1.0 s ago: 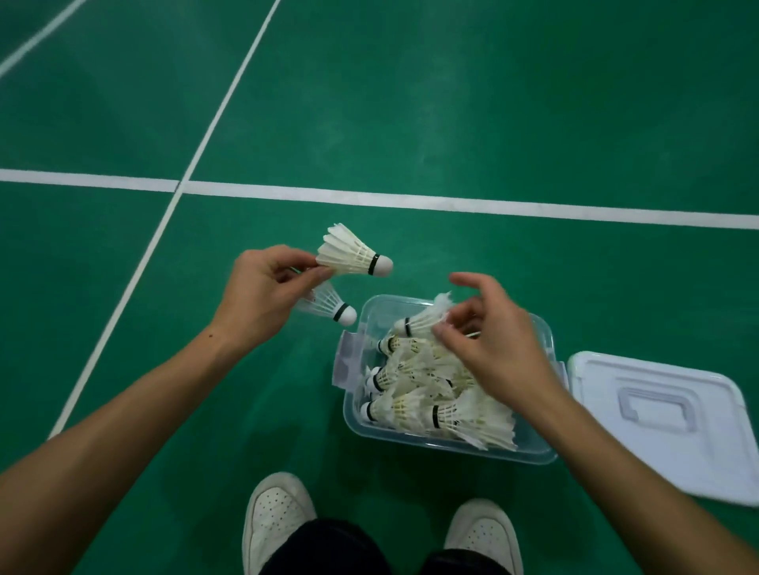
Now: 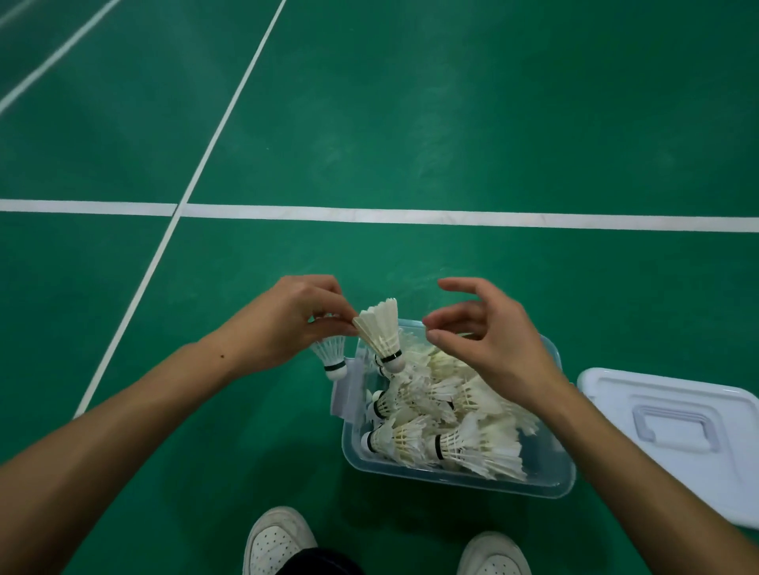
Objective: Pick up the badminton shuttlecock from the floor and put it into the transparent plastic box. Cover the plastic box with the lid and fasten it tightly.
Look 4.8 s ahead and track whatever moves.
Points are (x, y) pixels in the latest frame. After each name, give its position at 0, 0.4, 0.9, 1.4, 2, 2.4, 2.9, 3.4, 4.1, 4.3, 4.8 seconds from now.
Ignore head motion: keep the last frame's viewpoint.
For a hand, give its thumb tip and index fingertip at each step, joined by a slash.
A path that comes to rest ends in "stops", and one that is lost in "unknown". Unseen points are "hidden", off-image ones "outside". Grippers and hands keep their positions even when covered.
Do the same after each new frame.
cream feather shuttlecock: (382, 333) (420, 348) (431, 343) (415, 349) (427, 349) stops
bluish-white shuttlecock: (331, 351) (372, 348) (356, 333) (383, 348) (432, 338) (448, 347) (447, 358) (454, 353) stops
left hand: (356, 330)/(360, 325) (401, 325)/(408, 325) (366, 314)/(372, 289) (385, 350)/(383, 318) (433, 325)/(437, 309) (404, 371)/(403, 327) (429, 373)/(423, 350) (427, 369)/(414, 324) (742, 423)/(690, 344) (726, 442)/(639, 363) (691, 459)/(615, 383)
right hand: (430, 338)/(440, 284) (430, 344)/(435, 280) (439, 362)/(453, 331) (409, 369)/(422, 349) (445, 355)/(447, 341) (463, 363)/(468, 355) (455, 367)/(456, 366) (482, 381)/(488, 345) outside outside outside

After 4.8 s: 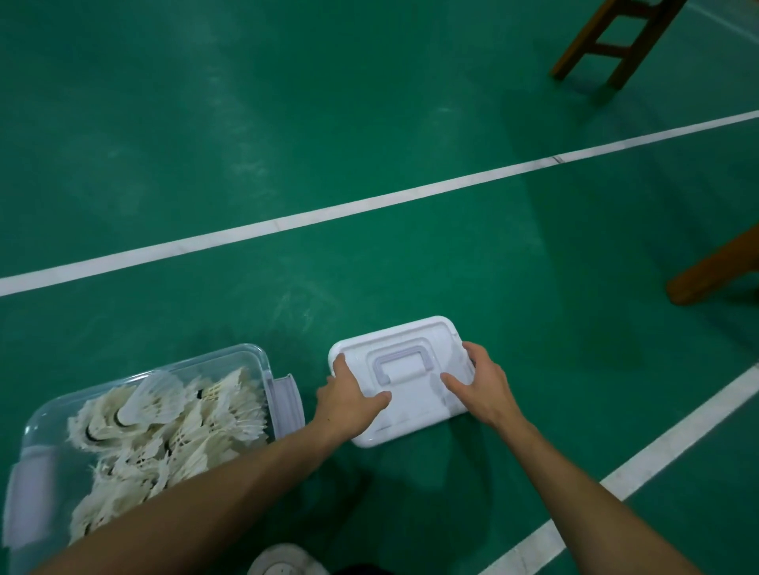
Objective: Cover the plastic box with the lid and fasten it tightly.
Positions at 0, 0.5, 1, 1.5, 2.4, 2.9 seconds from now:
white plastic lid with handle: (403, 378) (389, 296) (166, 364) (171, 448) (187, 443) (189, 442)
left hand: (391, 392)/(343, 353) (339, 299)/(295, 263) outside (19, 508)/outside (48, 487)/(40, 488) (43, 488)/(46, 514)
right hand: (444, 377)/(464, 349) (442, 309)/(469, 275) (248, 353)/(269, 311) (239, 429)/(262, 385) (250, 428)/(279, 402) (259, 426)/(275, 387)

